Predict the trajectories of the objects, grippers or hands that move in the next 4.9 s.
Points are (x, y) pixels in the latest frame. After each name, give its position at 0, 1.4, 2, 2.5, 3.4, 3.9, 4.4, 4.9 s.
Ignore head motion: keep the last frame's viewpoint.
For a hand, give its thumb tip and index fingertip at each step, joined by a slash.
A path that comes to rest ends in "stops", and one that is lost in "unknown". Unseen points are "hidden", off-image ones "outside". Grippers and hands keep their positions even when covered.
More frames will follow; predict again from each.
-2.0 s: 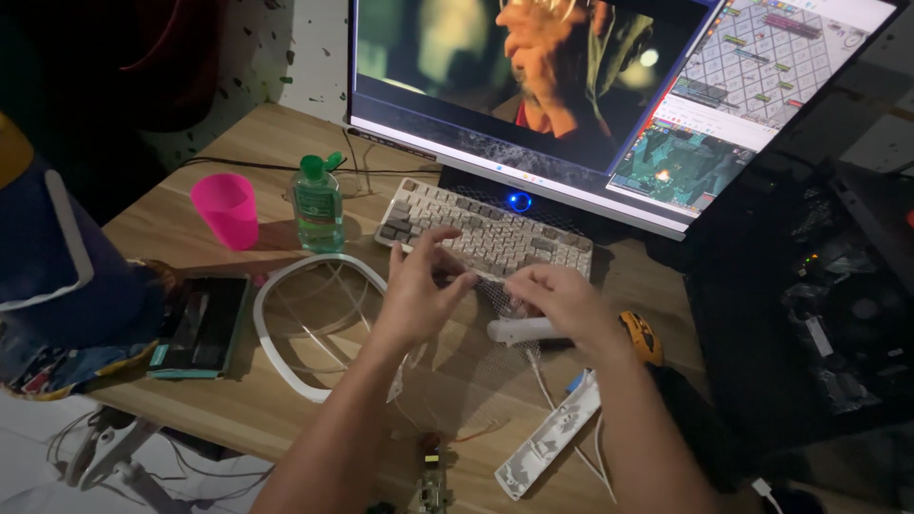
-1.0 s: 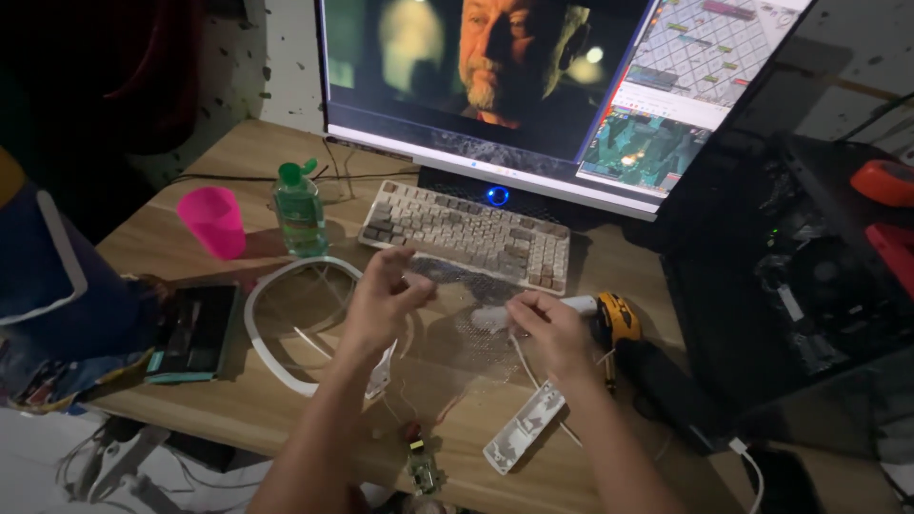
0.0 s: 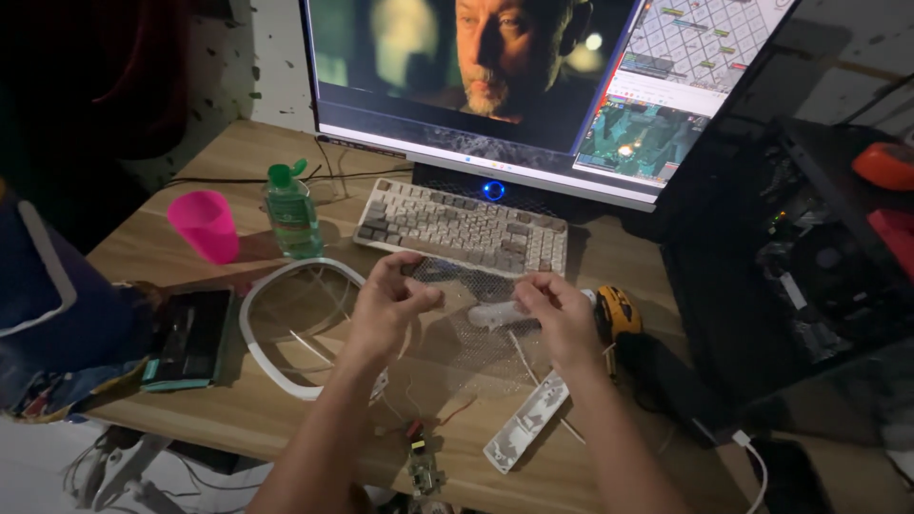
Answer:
left hand: (431, 288)/(416, 257) (446, 252)/(433, 219) (440, 252)/(425, 220) (442, 252)/(426, 220) (419, 233)/(409, 213) (332, 306)/(342, 307) (312, 358)/(306, 345) (369, 380)/(362, 354)
right hand: (524, 290)/(519, 285) (485, 256)/(488, 257) (489, 249)/(481, 257) (483, 258)/(485, 265) (488, 252)/(490, 260) (505, 260)/(510, 263) (447, 367)/(451, 358) (424, 399)/(431, 393)

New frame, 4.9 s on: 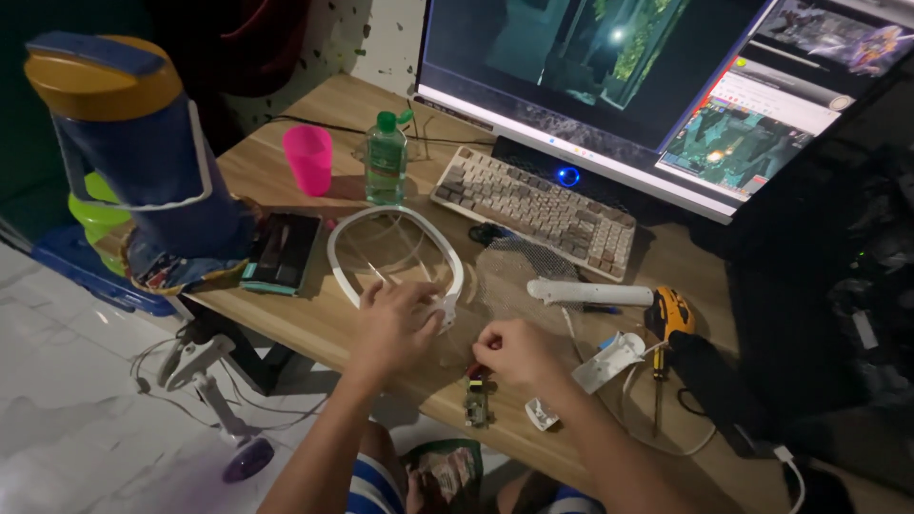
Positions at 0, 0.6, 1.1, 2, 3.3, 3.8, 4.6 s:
small circuit board with wires: (477, 397) (477, 397) (480, 402) (493, 402) (505, 373) (490, 379) hidden
left hand: (437, 317)/(436, 292) (433, 313)/(433, 292) (432, 308)/(435, 292) (415, 290)/(422, 282) (415, 298)/(418, 282) stops
right hand: (477, 349)/(483, 346) (506, 375)/(507, 363) (500, 360)/(502, 354) (480, 349)/(485, 350) (495, 382)/(497, 355) (462, 383)/(471, 353) (460, 372)/(462, 369)

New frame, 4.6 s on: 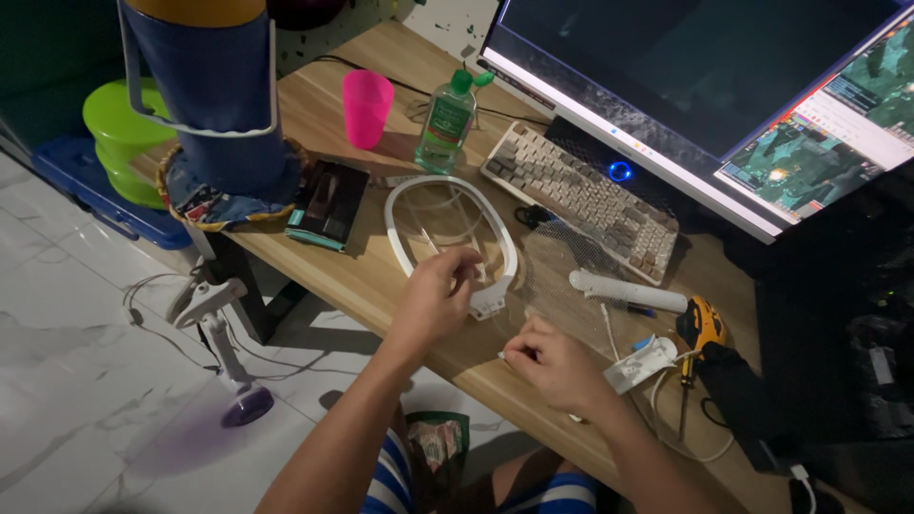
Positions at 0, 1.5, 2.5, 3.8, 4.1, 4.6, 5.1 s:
left hand: (469, 276)/(474, 255) (474, 269)/(478, 260) (477, 272)/(479, 262) (531, 326)/(533, 312) (532, 329)/(533, 318) (529, 328)/(533, 319) (522, 329)/(525, 320)
right hand: (509, 356)/(509, 353) (510, 348)/(514, 352) (530, 326)/(534, 316) (544, 314)/(546, 301) (542, 314)/(544, 310) (542, 315)/(542, 311) (558, 308)/(554, 303)

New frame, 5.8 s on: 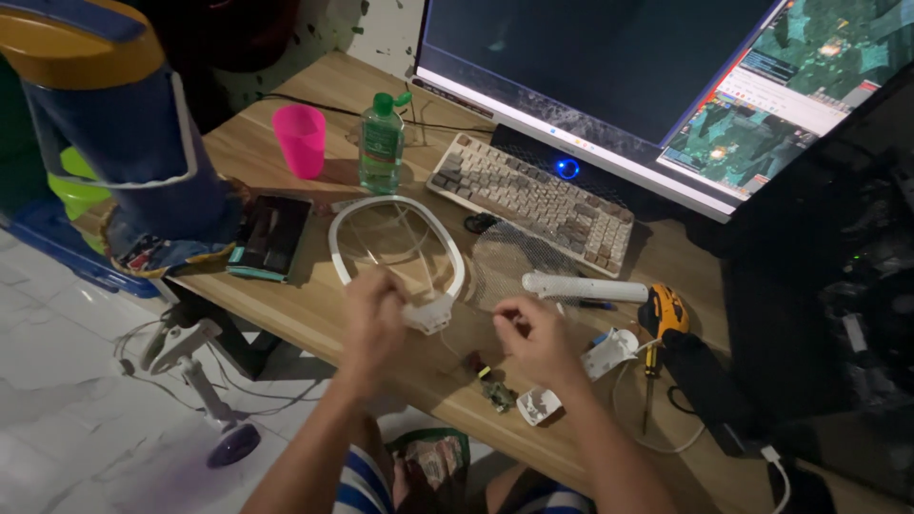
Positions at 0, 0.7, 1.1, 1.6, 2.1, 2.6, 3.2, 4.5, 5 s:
hollow white plastic handle half: (586, 368) (586, 368) (586, 368) (586, 368) (607, 377) (588, 361) (577, 277) (499, 197) (533, 255)
left hand: (393, 297)/(405, 296) (386, 294)/(401, 289) (379, 301)/(391, 282) (397, 319)/(413, 312) (572, 430)/(585, 389) (551, 400)/(555, 360) (524, 294)/(538, 267) (457, 236)/(452, 198) (462, 252)/(484, 218)
right hand: (495, 319)/(494, 312) (534, 296)/(534, 290) (566, 308)/(560, 296) (713, 387)/(713, 376) (696, 421)/(691, 409) (637, 430)/(637, 417) (652, 297)/(662, 258) (633, 295)/(625, 272) (610, 275)/(613, 250)

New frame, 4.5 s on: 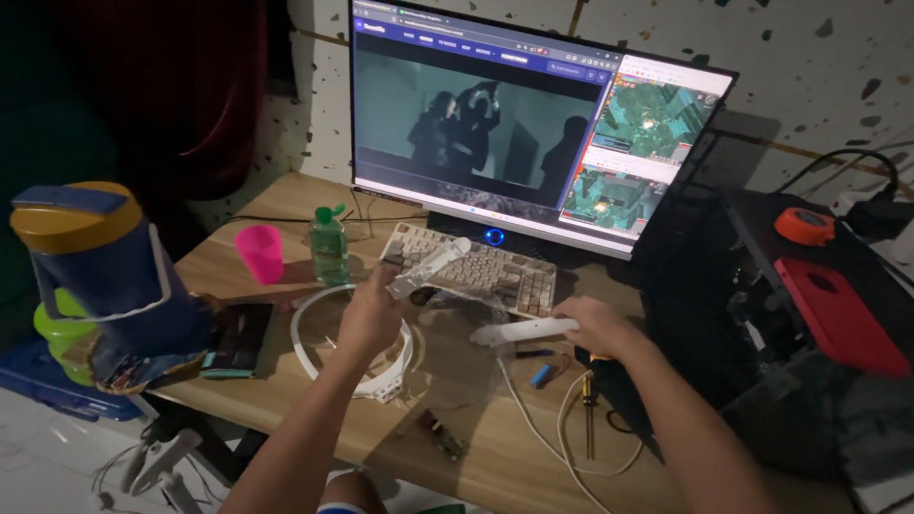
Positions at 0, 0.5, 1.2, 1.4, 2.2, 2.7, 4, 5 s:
hollow white plastic handle half: (430, 267) (463, 308) (536, 309) (553, 307) (536, 325) (551, 323) stops
left hand: (401, 304)/(393, 274) (405, 317)/(420, 286) (441, 322)/(439, 296) (451, 329)/(449, 302) (479, 342)/(485, 327) (588, 412)/(583, 397) (376, 367)/(373, 354) (515, 423)/(521, 388)
right hand: (567, 333)/(556, 314) (536, 317)/(537, 296) (570, 328)/(565, 301) (579, 330)/(577, 305) (568, 345)/(558, 317) (541, 305)/(542, 299) (528, 369)/(533, 353) (566, 462)/(572, 431)

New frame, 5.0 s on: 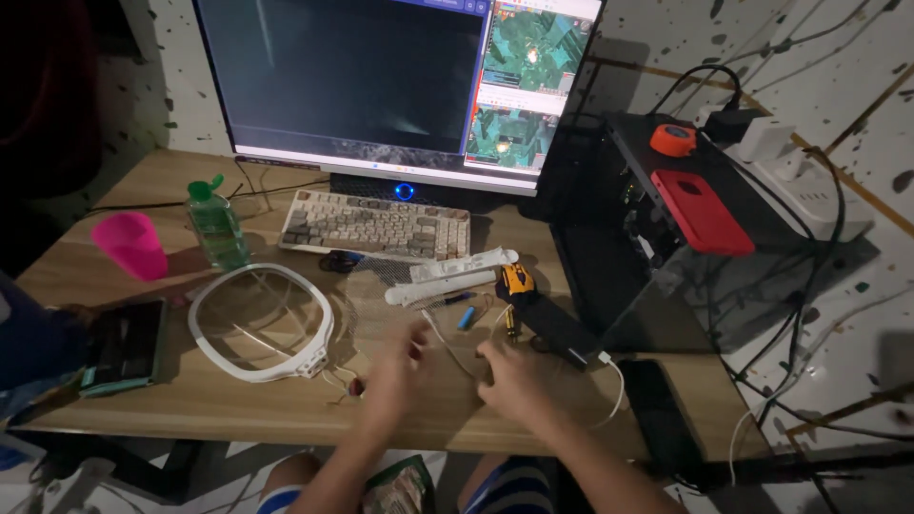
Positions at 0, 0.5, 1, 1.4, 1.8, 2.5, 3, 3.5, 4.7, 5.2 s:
black power bank: (557, 327) (557, 327) (548, 328) (587, 357) (607, 361) (600, 354) (599, 350) (567, 332) (549, 333) (549, 333)
white charging cable: (474, 378) (517, 415) (518, 417) (523, 418) (516, 421) (522, 418) (521, 427) (505, 438) (537, 440) (517, 441)
left hand: (426, 358)/(425, 325) (479, 375)/(480, 352) (490, 374)/(484, 343) (483, 363)/(480, 339) (490, 367)/(479, 334) (511, 384)/(506, 350) (522, 369)/(512, 331) (472, 369)/(473, 346) (455, 424)/(458, 391) (459, 449)/(466, 435)
right hand: (480, 380)/(481, 353) (499, 375)/(502, 355) (549, 355)/(557, 308) (590, 390)/(609, 345) (604, 394)/(629, 351) (597, 389)/(622, 347) (594, 386)/(620, 343) (563, 365)/(580, 328) (473, 408)/(469, 385) (443, 388)/(446, 392)

